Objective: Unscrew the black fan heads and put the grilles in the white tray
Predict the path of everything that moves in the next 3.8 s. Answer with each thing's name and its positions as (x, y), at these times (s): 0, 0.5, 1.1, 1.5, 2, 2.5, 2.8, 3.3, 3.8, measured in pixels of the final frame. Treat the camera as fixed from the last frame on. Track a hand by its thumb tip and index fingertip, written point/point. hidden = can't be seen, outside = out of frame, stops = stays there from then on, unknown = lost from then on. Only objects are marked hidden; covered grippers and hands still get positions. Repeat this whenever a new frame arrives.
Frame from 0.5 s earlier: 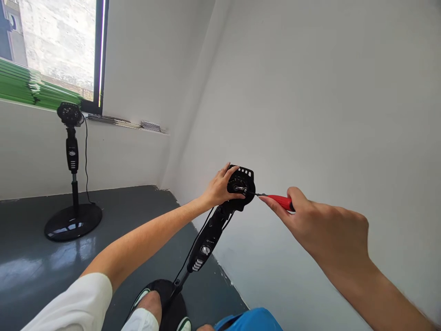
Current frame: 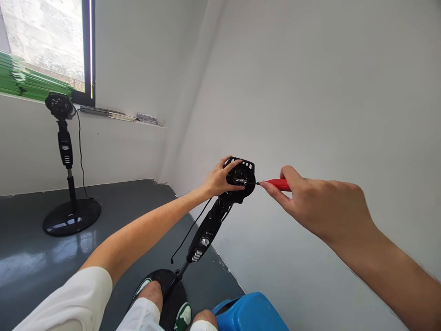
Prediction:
right hand: (266, 182)/(283, 186) (268, 182)/(274, 178) (267, 177)/(280, 179) (269, 177)/(287, 182) (269, 181)/(279, 181) (267, 180)/(274, 176) (271, 180)/(273, 175) (272, 173)/(284, 180) (272, 176)/(279, 176)

